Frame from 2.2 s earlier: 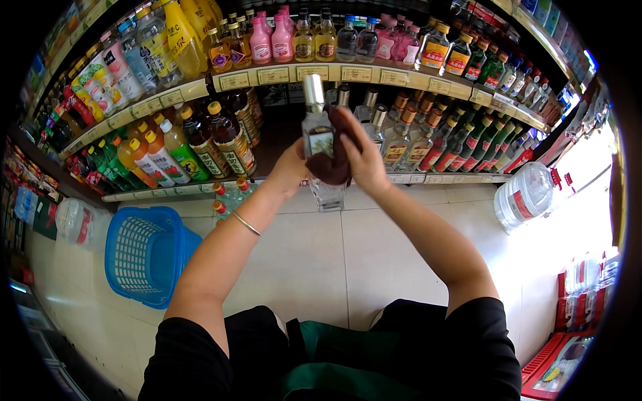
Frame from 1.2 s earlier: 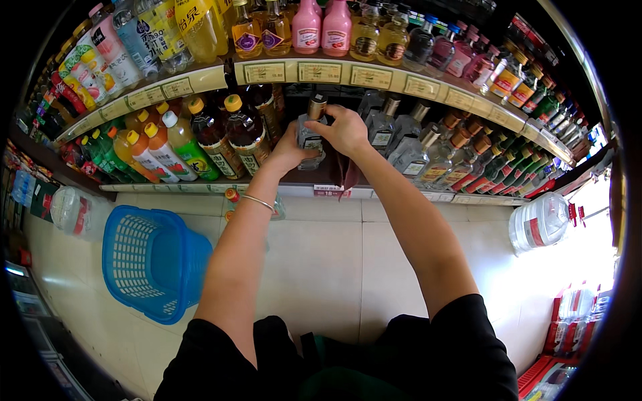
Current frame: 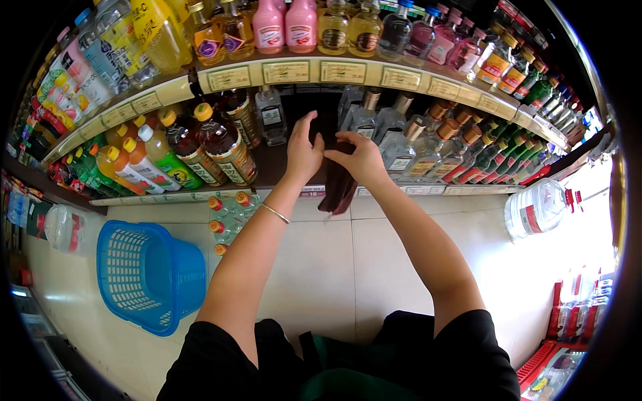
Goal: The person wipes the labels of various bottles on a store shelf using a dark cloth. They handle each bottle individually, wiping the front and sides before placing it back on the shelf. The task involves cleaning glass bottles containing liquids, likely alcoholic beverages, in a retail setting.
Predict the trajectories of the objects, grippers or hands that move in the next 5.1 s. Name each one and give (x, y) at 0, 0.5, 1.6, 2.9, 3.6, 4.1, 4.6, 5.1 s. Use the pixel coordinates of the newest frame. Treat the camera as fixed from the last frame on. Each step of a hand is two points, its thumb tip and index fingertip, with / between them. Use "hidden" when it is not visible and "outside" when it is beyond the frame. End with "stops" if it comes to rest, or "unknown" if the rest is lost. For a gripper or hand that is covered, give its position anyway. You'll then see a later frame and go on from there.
dark maroon cloth: (338, 182) (354, 187) (334, 184) (308, 139) (360, 148) (321, 149) (349, 114) (338, 184)
clear square liquor bottle with gold cap: (363, 120) (358, 124) (316, 154) (306, 167) (319, 154) (315, 149) (305, 159) (316, 150)
left hand: (321, 136)/(313, 110) (357, 143)/(342, 115) (319, 168)/(302, 138) (323, 174)/(312, 144) (321, 171)/(305, 136) (316, 169)/(303, 135) (322, 167)/(304, 135) (317, 165)/(301, 131)
right hand: (326, 155)/(338, 135) (349, 180)/(354, 159) (331, 179)/(346, 157) (302, 102)/(301, 103) (368, 140)/(363, 127) (319, 166)/(337, 140) (308, 145)/(301, 120) (327, 178)/(342, 150)

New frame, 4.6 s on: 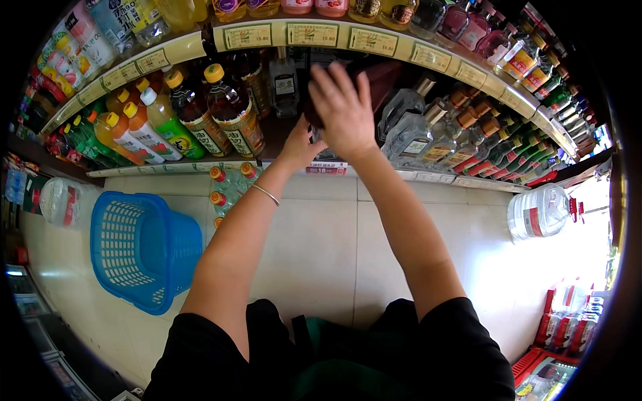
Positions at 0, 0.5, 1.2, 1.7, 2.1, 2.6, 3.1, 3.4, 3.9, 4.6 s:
dark maroon cloth: (369, 88) (349, 161) (299, 125) (364, 166) (403, 176) (385, 176) (362, 87) (343, 113) (319, 98) (346, 80)
clear square liquor bottle with gold cap: (317, 132) (329, 123) (281, 106) stops
clear square liquor bottle with gold cap: (410, 139) (410, 139) (410, 139) (410, 139) (428, 138) (408, 134) (335, 125) (326, 123) stops
left hand: (332, 143)/(316, 109) (328, 140)/(313, 103) (291, 128)/(263, 120) (361, 140)/(350, 123) (402, 155)/(389, 122) (384, 150)/(369, 118) (334, 140)/(316, 109) (332, 142)/(313, 110) (325, 140)/(319, 125) (332, 139)/(319, 109)
right hand: (323, 116)/(318, 89) (338, 154)/(355, 126) (287, 129)/(305, 99) (368, 148)/(380, 142) (406, 158)/(423, 150) (387, 155)/(401, 146) (344, 95)/(372, 72) (335, 136)/(350, 111) (319, 124)/(311, 102) (343, 61)/(330, 63)

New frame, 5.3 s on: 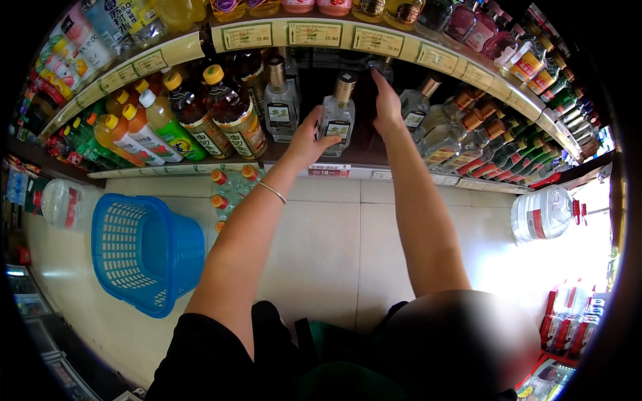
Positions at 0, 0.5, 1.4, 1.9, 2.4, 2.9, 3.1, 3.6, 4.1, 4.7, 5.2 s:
dark maroon cloth: (367, 100) (357, 106) (349, 136) (346, 110) (345, 97) (343, 152) (331, 153) (336, 126) (372, 132) (380, 133) (370, 122)
clear square liquor bottle with gold cap: (336, 122) (336, 122) (342, 117) (334, 117) (340, 127) (335, 116) (330, 108) (323, 93) stops
clear square liquor bottle with gold cap: (381, 70) (381, 70) (381, 70) (381, 70) (381, 70) (381, 70) (381, 70) (381, 70) (380, 85) (375, 98) (355, 122)
left hand: (339, 139)/(326, 107) (339, 140)/(323, 107) (333, 131)/(330, 111) (340, 138)/(323, 104) (340, 140)/(330, 112) (333, 133)/(319, 102) (330, 126)/(302, 105) (339, 149)/(325, 126) (381, 96)/(356, 66) (377, 113)/(360, 81) (354, 137)/(337, 103)
right hand: (367, 71)/(354, 71) (352, 89)/(347, 81) (342, 151)/(338, 132) (357, 115)/(366, 86) (339, 61)/(344, 50) (341, 147)/(355, 120) (333, 139)/(347, 112) (327, 133)/(346, 112) (373, 129)/(386, 113) (396, 127)/(403, 118) (370, 126)/(381, 106)

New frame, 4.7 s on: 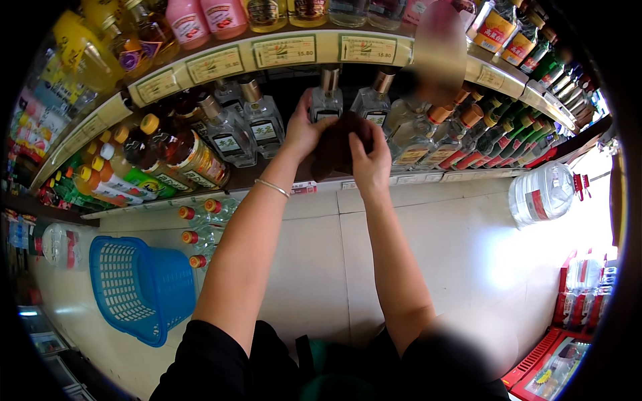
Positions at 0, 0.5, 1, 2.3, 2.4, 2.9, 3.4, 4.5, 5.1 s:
dark maroon cloth: (339, 143) (326, 134) (290, 106) (308, 158) (308, 157) (289, 168) (276, 135) (296, 124) (293, 133)
clear square liquor bottle with gold cap: (326, 106) (303, 138) (304, 151) (269, 153) (265, 153) (269, 146) (263, 153) (265, 155) (267, 151)
left hand: (338, 120)/(316, 88) (314, 151)/(292, 117) (318, 149)/(300, 122) (286, 156)/(260, 133) (280, 156)/(254, 133) (280, 164)/(259, 140) (272, 179)/(265, 162) (290, 160)/(250, 146) (294, 163)/(258, 142)
right hand: (355, 134)/(364, 121) (326, 138)/(335, 113) (283, 98)/(293, 68) (304, 156)/(309, 136) (305, 153)/(310, 134) (293, 175)/(303, 149) (272, 180)/(252, 163) (311, 105)/(314, 93) (290, 122)/(289, 107)

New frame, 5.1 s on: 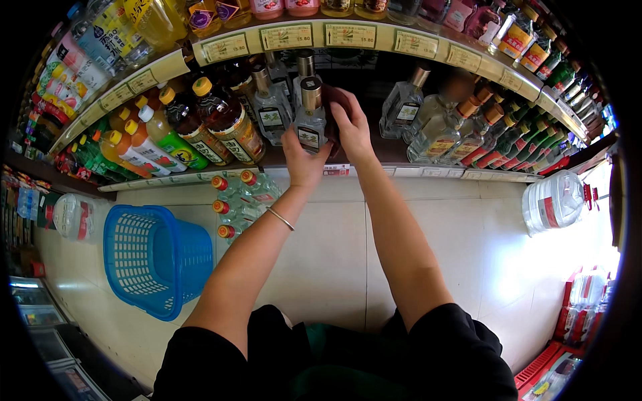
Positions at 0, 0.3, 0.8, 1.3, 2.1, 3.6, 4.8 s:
dark maroon cloth: (333, 115) (340, 151) (348, 136) (324, 111) (325, 111) (339, 115) (327, 156)
clear square liquor bottle with gold cap: (310, 127) (313, 124) (313, 126) (321, 114) (315, 115) (313, 124) (310, 122)
left hand: (329, 145)/(296, 122) (328, 139)/(293, 124) (324, 145)/(293, 114) (325, 140)/(306, 118) (327, 140)/(311, 120) (328, 134)/(309, 114) (311, 156)/(294, 134)
right hand: (331, 104)/(330, 91) (342, 142)/(345, 129) (345, 131)/(347, 112) (294, 142)/(292, 123) (287, 125)/(290, 113) (332, 112)/(328, 88) (325, 157)/(333, 127)

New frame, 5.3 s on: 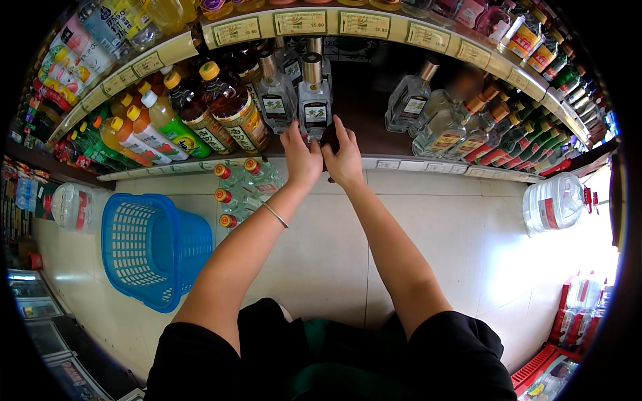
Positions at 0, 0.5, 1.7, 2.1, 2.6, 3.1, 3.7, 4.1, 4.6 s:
dark maroon cloth: (330, 142) (339, 143) (381, 112) (359, 140) (338, 123) (354, 116) (366, 92) (377, 113) (368, 132)
clear square liquor bottle with gold cap: (408, 101) (408, 101) (362, 110) (369, 109) (372, 103) (370, 123) (371, 110) (372, 100) (369, 109)
left hand: (310, 139)/(293, 120) (322, 142)/(316, 129) (371, 139)/(353, 102) (374, 127)/(366, 106) (366, 129)/(346, 104) (375, 136)/(358, 105) (374, 132)/(371, 105) (376, 124)/(367, 101) (371, 126)/(359, 104)
right hand: (324, 145)/(337, 117) (333, 143)/(347, 120) (383, 90)/(379, 73) (361, 157)/(362, 122) (359, 128)/(344, 101) (354, 94)/(358, 81) (377, 121)/(374, 98) (370, 94)/(406, 51) (367, 136)/(390, 114)

